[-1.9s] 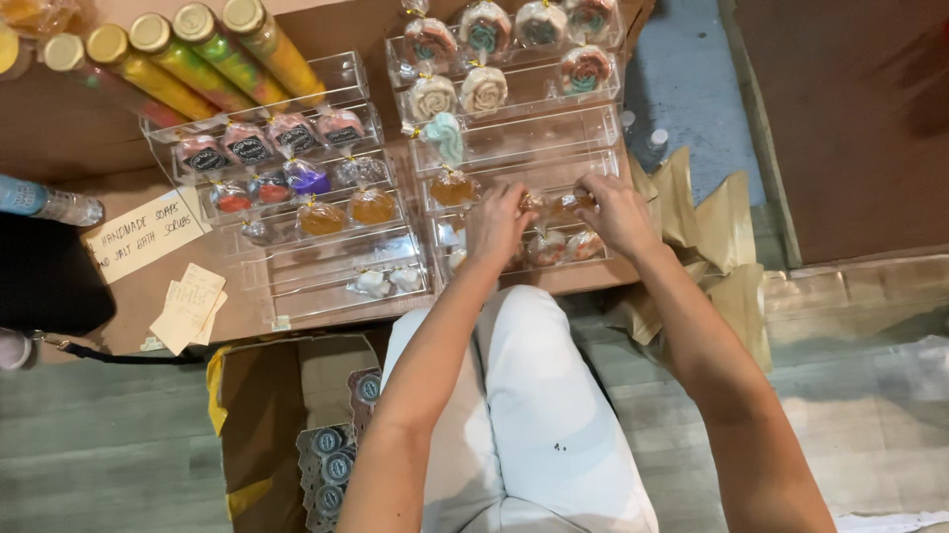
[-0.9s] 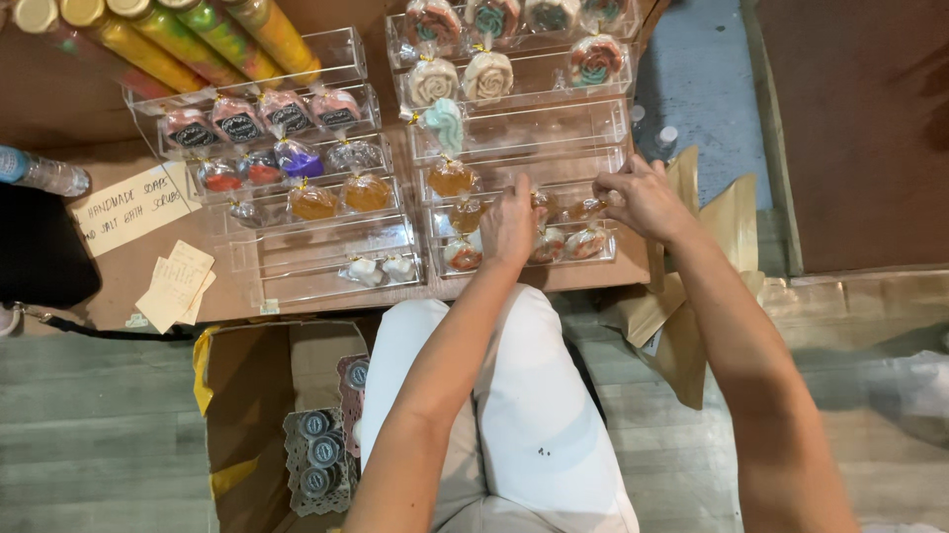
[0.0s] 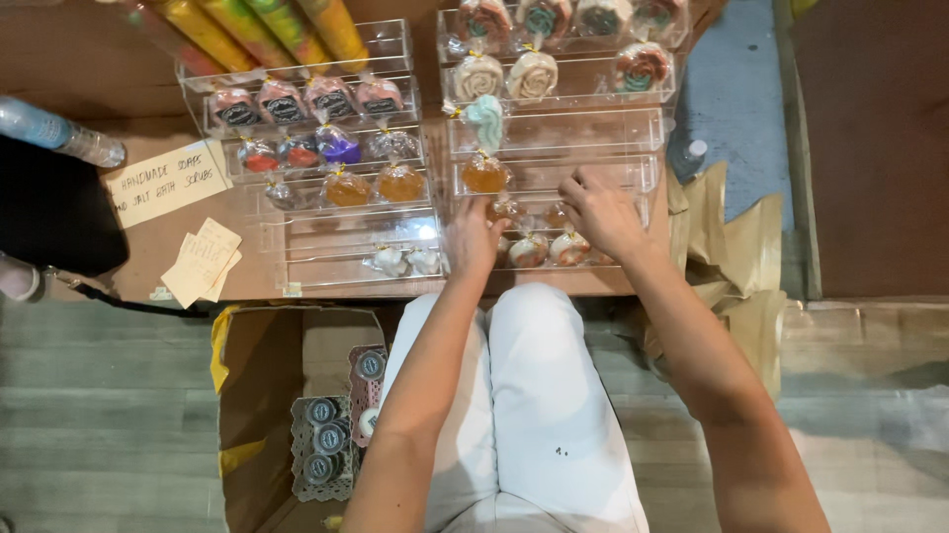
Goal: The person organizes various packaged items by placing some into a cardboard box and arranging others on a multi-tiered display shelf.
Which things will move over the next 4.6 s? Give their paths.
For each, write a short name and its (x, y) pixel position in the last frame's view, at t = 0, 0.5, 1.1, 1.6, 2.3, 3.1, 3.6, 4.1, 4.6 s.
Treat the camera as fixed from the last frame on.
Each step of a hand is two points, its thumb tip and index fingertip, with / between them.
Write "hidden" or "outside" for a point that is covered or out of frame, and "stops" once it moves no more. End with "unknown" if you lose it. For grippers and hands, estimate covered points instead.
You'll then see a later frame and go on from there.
white wiping tissue: hidden hidden hidden hidden hidden hidden (456, 247) (360, 317) (315, 411)
wrapped amber soap: (483, 175) (483, 175) (490, 174) (484, 179) (492, 213) (496, 217) (485, 218) (475, 219) (475, 219)
left hand: (512, 227)/(495, 205) (535, 221)/(526, 204) (489, 188)/(477, 166) (490, 200)/(483, 174) (493, 228)/(480, 204) (486, 228)/(480, 202) (448, 206)/(459, 187) (358, 322)/(351, 311) (309, 431)/(312, 439)
right hand: (564, 217)/(560, 198) (581, 222)/(578, 210) (499, 185)/(501, 166) (506, 193)/(509, 170) (522, 225)/(522, 215) (507, 226)/(505, 219) (465, 243)/(461, 230) (363, 334)/(346, 313) (321, 409)/(305, 406)

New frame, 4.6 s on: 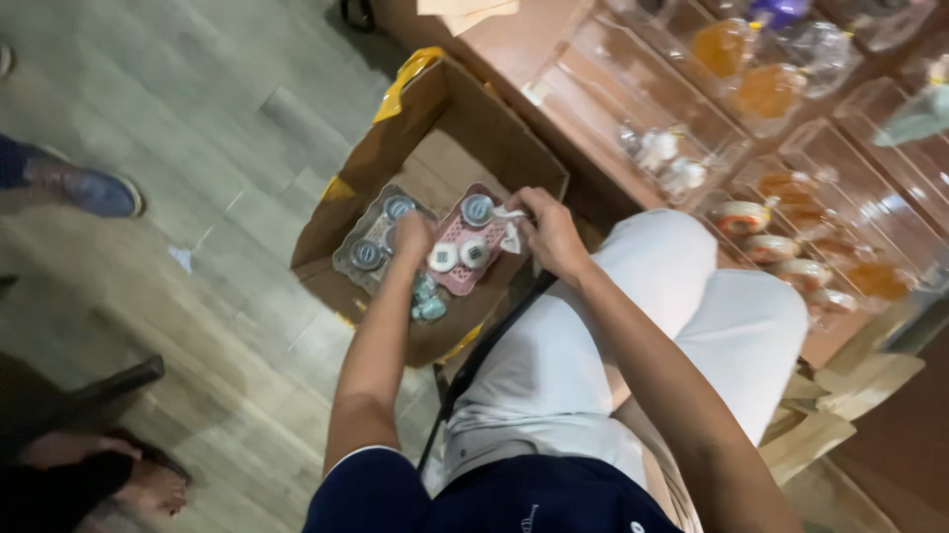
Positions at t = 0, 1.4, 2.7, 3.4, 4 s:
wrapped teal soap: (427, 303) (430, 278) hidden hidden hidden
white wiping tissue: (510, 227) (495, 236) (562, 193) (480, 184) (640, 216)
left hand: (443, 229)/(436, 237) (440, 287)/(429, 281) (552, 176)/(591, 183) (458, 178)/(499, 176) (624, 191)/(659, 197)
right hand: (514, 228)/(507, 215) (504, 242)/(495, 227) (573, 223)/(572, 193) (488, 214)/(488, 180) (625, 265)/(641, 223)

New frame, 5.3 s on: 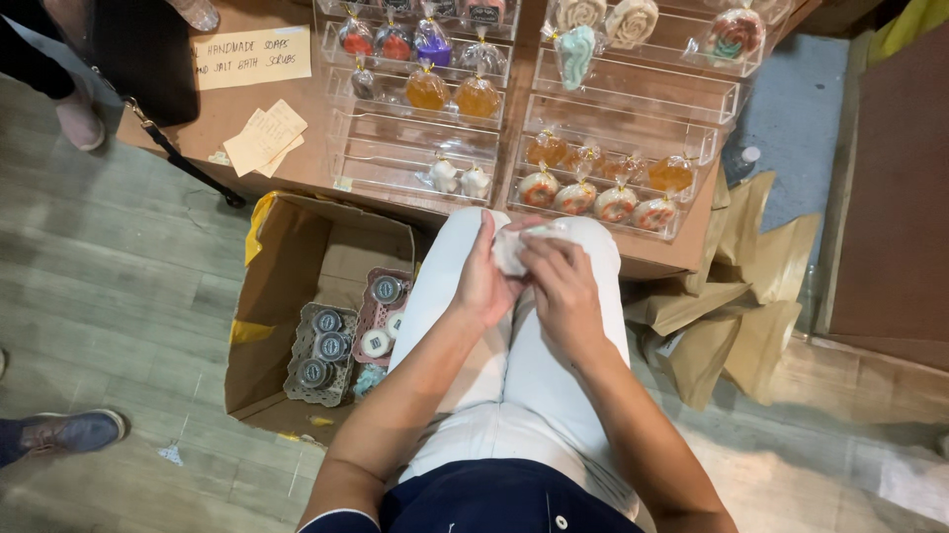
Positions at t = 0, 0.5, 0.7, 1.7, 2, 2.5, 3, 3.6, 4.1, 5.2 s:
wrapped teal soap: hidden (523, 235) (536, 237) (524, 225) (516, 221) (538, 213) (540, 206) (518, 227) (530, 240) (543, 203)
white wiping tissue: (515, 247) (562, 229) (588, 210) (559, 210) (561, 211) (534, 180) (505, 196) (522, 185) hidden (522, 168)
left hand: (486, 222)/(540, 225) (532, 245)/(524, 215) (545, 249)/(535, 217) (534, 240)/(525, 222) (518, 226)/(521, 210) (537, 232)/(535, 205) (518, 237)/(509, 210) (518, 211)/(520, 205) (540, 240)/(548, 210) (525, 201)/(514, 174)
right hand: (528, 273)/(517, 263) (579, 265)/(576, 240) (592, 245)/(592, 224) (567, 242)/(557, 245) (575, 229)/(567, 227) (546, 225)/(557, 213) (556, 211)/(565, 204) (531, 232)/(548, 201) (541, 222)/(536, 192) (553, 212)/(564, 191)

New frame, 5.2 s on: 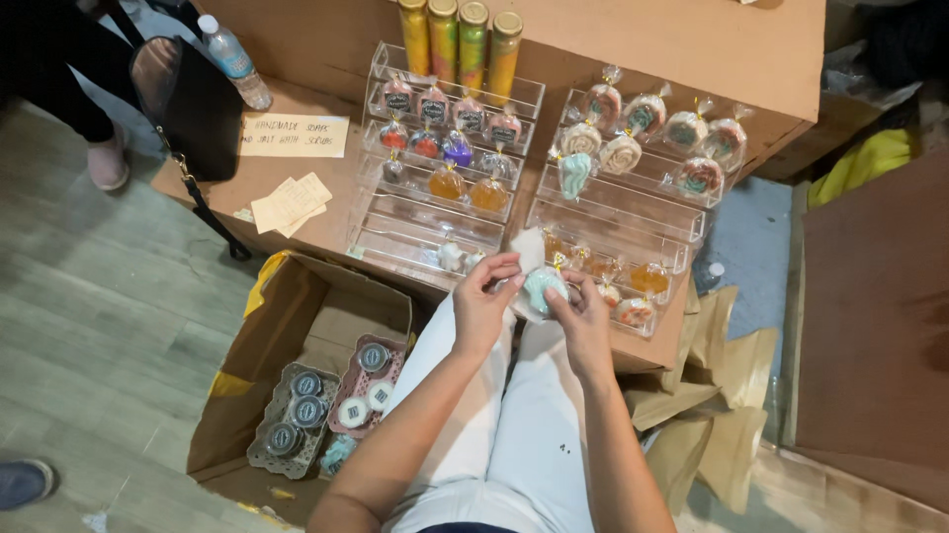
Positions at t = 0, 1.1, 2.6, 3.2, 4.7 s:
wrapped teal soap: (544, 289) (560, 292) (656, 200) (644, 206) (644, 206)
white wiping tissue: (526, 258) (543, 294) (643, 222) (549, 241) (343, 402)
left hand: (527, 286)/(519, 262) (544, 290)/(550, 271) (653, 207)/(654, 195) (558, 236)/(558, 216) (348, 451)/(348, 448)
right hand: (550, 298)/(560, 281) (572, 294)/(577, 272) (650, 215)/(662, 191) (559, 239)/(552, 217) (346, 395)/(344, 396)

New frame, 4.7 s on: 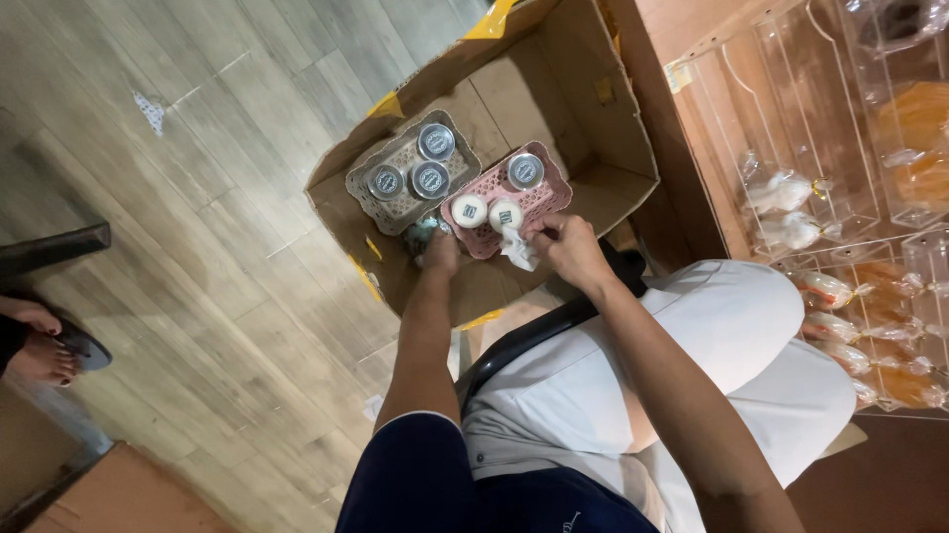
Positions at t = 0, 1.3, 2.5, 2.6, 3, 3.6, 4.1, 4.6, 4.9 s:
wrapped teal soap: (426, 237) (515, 237) hidden hidden (813, 416) (798, 427) (796, 423) (804, 379) (845, 444)
white wiping tissue: (517, 247) (536, 216) (798, 401) (811, 404) (817, 469) (844, 439) (840, 445) (839, 487) (860, 438)
left hand: (458, 256)/(454, 248) (492, 249)/(494, 219) (777, 328)/(768, 352) (795, 342)/(765, 352) (805, 392)/(798, 369) (794, 444)/(816, 398) (818, 406)/(800, 390) (809, 377)/(810, 366) (862, 486)/(898, 448)
right hand: (527, 244)/(521, 238) (538, 235)/(541, 222) (774, 418)/(795, 409) (784, 423)/(809, 415) (782, 493)/(790, 485) (854, 462)/(863, 423) (857, 467)/(856, 426) (829, 499)/(860, 494) (847, 463)/(844, 424)

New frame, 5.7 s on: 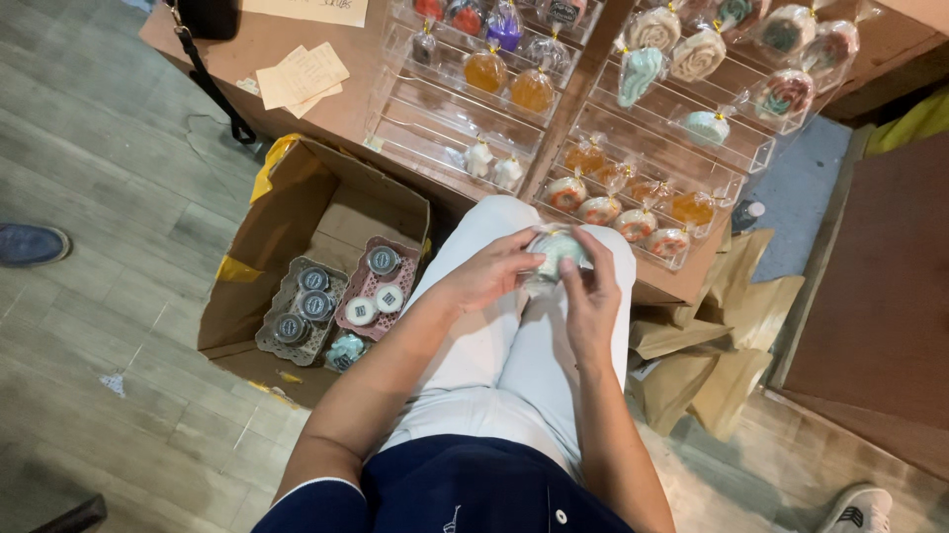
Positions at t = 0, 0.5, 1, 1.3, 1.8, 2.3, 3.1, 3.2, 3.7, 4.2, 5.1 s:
wrapped teal soap: (556, 255) (566, 258) (566, 251) (564, 250) (563, 255) (551, 253) (534, 250) (535, 249) (527, 240) (535, 242) (552, 264)
white wiping tissue: (541, 277) (540, 237) (526, 241) (518, 240) (523, 245) (529, 247) (559, 249) (562, 248) (584, 247) (567, 254) (578, 271)
left hand: (556, 265)/(565, 239) (553, 264)/(564, 232) (551, 257)/(550, 232) (545, 247)/(540, 234) (512, 219)/(528, 243) (558, 261)/(556, 235) (540, 256)/(534, 235) (542, 257)/(534, 233) (535, 250)/(527, 223) (551, 258)/(539, 230) (552, 274)/(551, 239)
right hand: (567, 267)/(580, 235) (566, 263)/(580, 244) (570, 262)/(587, 242) (569, 262)/(588, 242) (564, 262)/(583, 242) (584, 254)/(568, 242) (560, 272)/(569, 248) (567, 268)/(577, 253) (596, 259)/(608, 260) (565, 265)/(583, 255) (561, 264)/(579, 239)

